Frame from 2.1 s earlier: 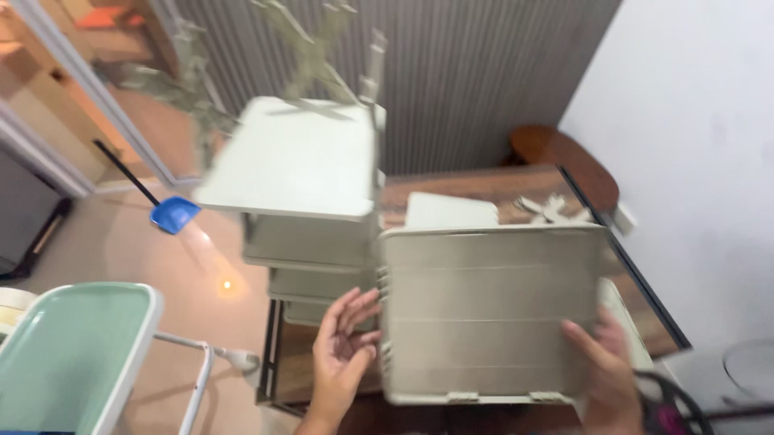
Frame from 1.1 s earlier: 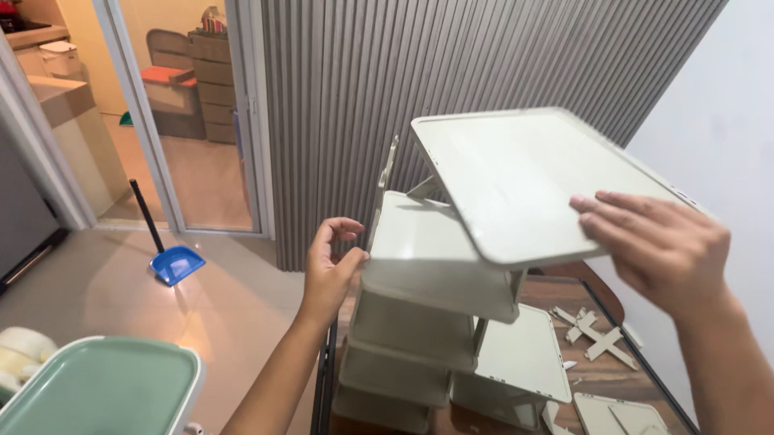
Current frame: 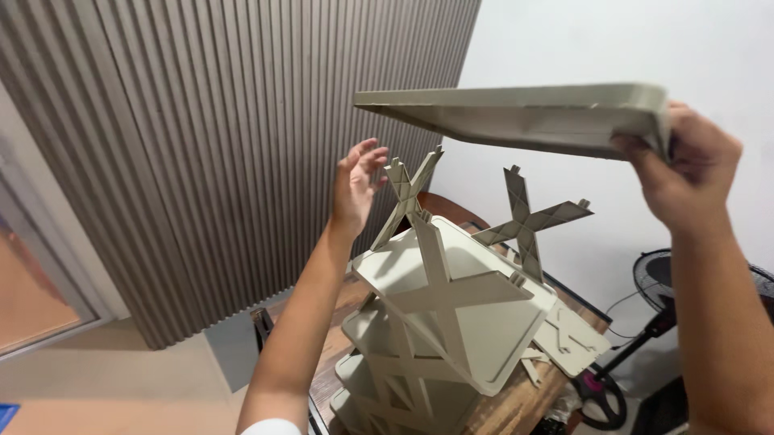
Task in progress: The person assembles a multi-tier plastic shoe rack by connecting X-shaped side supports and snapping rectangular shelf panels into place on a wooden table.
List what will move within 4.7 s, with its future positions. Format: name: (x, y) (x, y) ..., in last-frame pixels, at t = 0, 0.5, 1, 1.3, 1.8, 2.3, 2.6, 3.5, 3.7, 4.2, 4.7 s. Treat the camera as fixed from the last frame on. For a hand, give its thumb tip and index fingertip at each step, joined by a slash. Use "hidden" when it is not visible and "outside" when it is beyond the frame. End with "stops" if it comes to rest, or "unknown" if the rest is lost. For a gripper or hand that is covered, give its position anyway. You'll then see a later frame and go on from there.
pale green rectangular shelf panel: (520, 118) (516, 147) (502, 182) (518, 175) (538, 145) (538, 159) (535, 154) (519, 173) (516, 187) (532, 186) (547, 164)
multi-tier plastic shoe rack with X-shaped supports: (429, 338) (429, 338) (455, 332) (450, 327) (459, 316) (467, 312) (462, 309) (455, 310) (460, 304) (480, 314) (494, 316)
left hand: (354, 155)/(374, 142) (389, 108)/(439, 119) (436, 112)/(453, 117) (441, 128)/(457, 115) (419, 106)/(445, 100) (418, 152)/(406, 112) (403, 146)/(400, 129) (387, 141)/(392, 150) (408, 143)/(406, 138) (409, 135)/(428, 132) (401, 119)/(437, 106)
right hand: (621, 142)/(628, 142) (610, 169)/(616, 175) (617, 197)/(595, 197) (605, 197)/(604, 184) (619, 189)/(617, 160) (620, 196)/(622, 158) (606, 207)/(608, 162) (589, 225)/(592, 181) (595, 231)/(593, 199) (640, 217)/(618, 205) (655, 179)/(643, 163)

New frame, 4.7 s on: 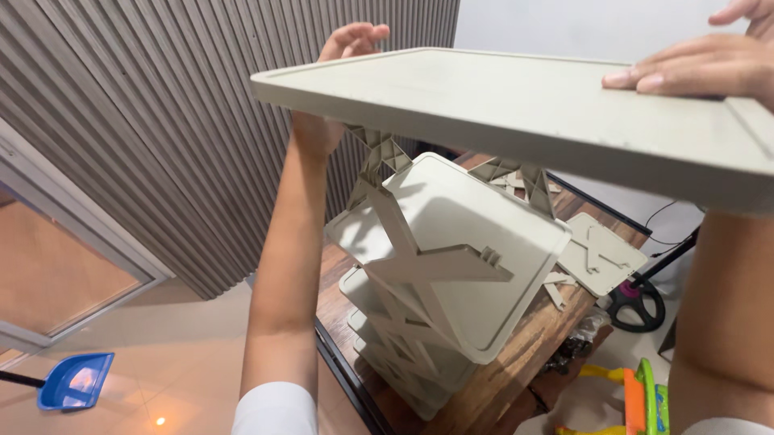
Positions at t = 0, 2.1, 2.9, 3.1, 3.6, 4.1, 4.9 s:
pale green rectangular shelf panel: (508, 103) (486, 97) (450, 108) (437, 131) (416, 130) (426, 109) (437, 123)
multi-tier plastic shoe rack with X-shaped supports: (429, 296) (430, 279) (409, 286) (390, 289) (383, 291) (389, 289) (415, 289)
left hand: (323, 74)/(373, 48) (362, 82)/(366, 76) (434, 199)/(407, 177) (436, 192)/(406, 167) (440, 192)/(408, 162) (433, 197)/(406, 168) (445, 210)/(407, 176)
right hand: (650, 104)/(634, 83) (586, 188)/(615, 56) (484, 162)/(451, 139) (498, 157)/(451, 140) (489, 156)/(452, 142) (459, 171)/(443, 149) (487, 177)/(449, 151)

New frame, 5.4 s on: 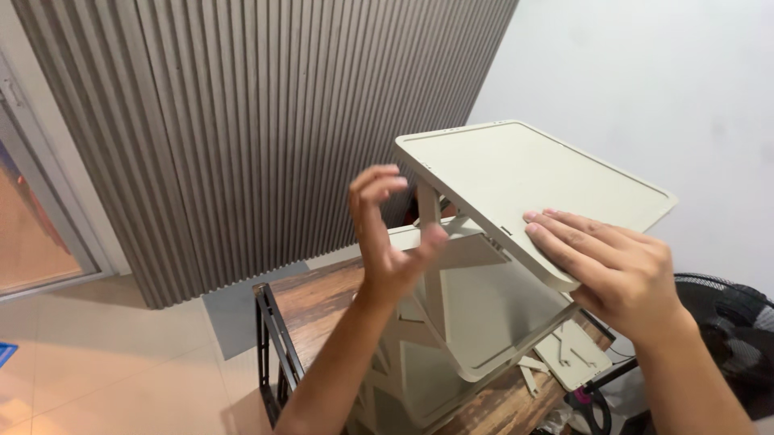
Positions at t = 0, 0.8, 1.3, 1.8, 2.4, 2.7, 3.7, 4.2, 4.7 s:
pale green rectangular shelf panel: (532, 187) (526, 190) (533, 191) (532, 195) (551, 193) (574, 190) (549, 185) (531, 180) (569, 196)
multi-tier plastic shoe rack with X-shaped supports: (453, 338) (445, 326) (445, 328) (453, 324) (466, 346) (496, 358) (471, 325) (463, 303) (548, 348)
left hand: (448, 226)/(404, 179) (410, 136)/(440, 169) (439, 149)/(437, 176) (429, 150)/(428, 164) (425, 149)/(411, 147) (514, 262)/(510, 212) (401, 133)/(436, 158) (436, 144)/(437, 172) (400, 157)/(385, 145)
right hand: (545, 260)/(530, 223) (546, 256)/(529, 222) (543, 260)/(535, 222) (542, 258)/(529, 225) (553, 274)/(541, 238) (546, 259)/(529, 222) (548, 247)/(529, 222) (527, 246)/(524, 212) (729, 278)/(713, 208)

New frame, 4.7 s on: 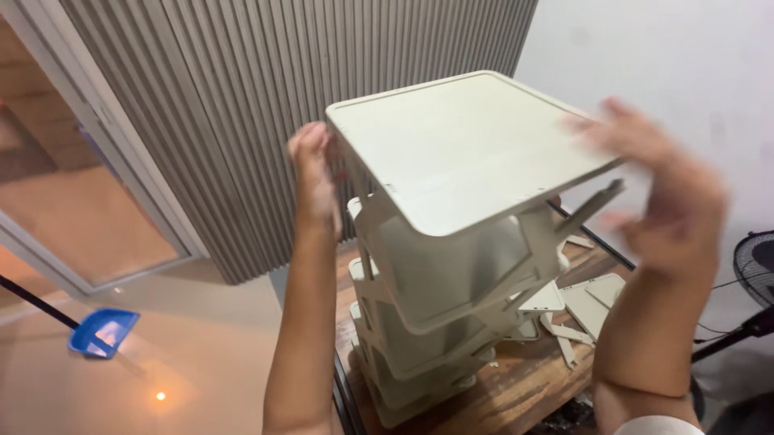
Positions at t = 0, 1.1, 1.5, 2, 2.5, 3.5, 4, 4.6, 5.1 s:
pale green rectangular shelf panel: (466, 145) (534, 147) (533, 154) (522, 156) (538, 152) (512, 157) (512, 154) (524, 151) (517, 156)
multi-tier plastic shoe rack with X-shaped supports: (438, 296) (541, 339) (548, 343) (554, 320) (581, 293) (529, 292) (538, 288) (560, 278) (557, 301)
left hand: (316, 128)/(327, 119) (543, 213)/(551, 210) (548, 221)/(553, 214) (581, 273)/(568, 259) (564, 237)/(544, 197) (581, 250)/(557, 224) (579, 242)/(567, 217) (590, 261)/(577, 235) (539, 257)/(516, 216)
right hand: (591, 214)/(588, 136) (612, 173)/(612, 160) (614, 189)/(615, 177) (627, 209)/(647, 152) (618, 236)/(641, 177) (605, 205)/(626, 176) (622, 194)/(635, 170) (649, 230)/(639, 177) (632, 230)/(633, 188)

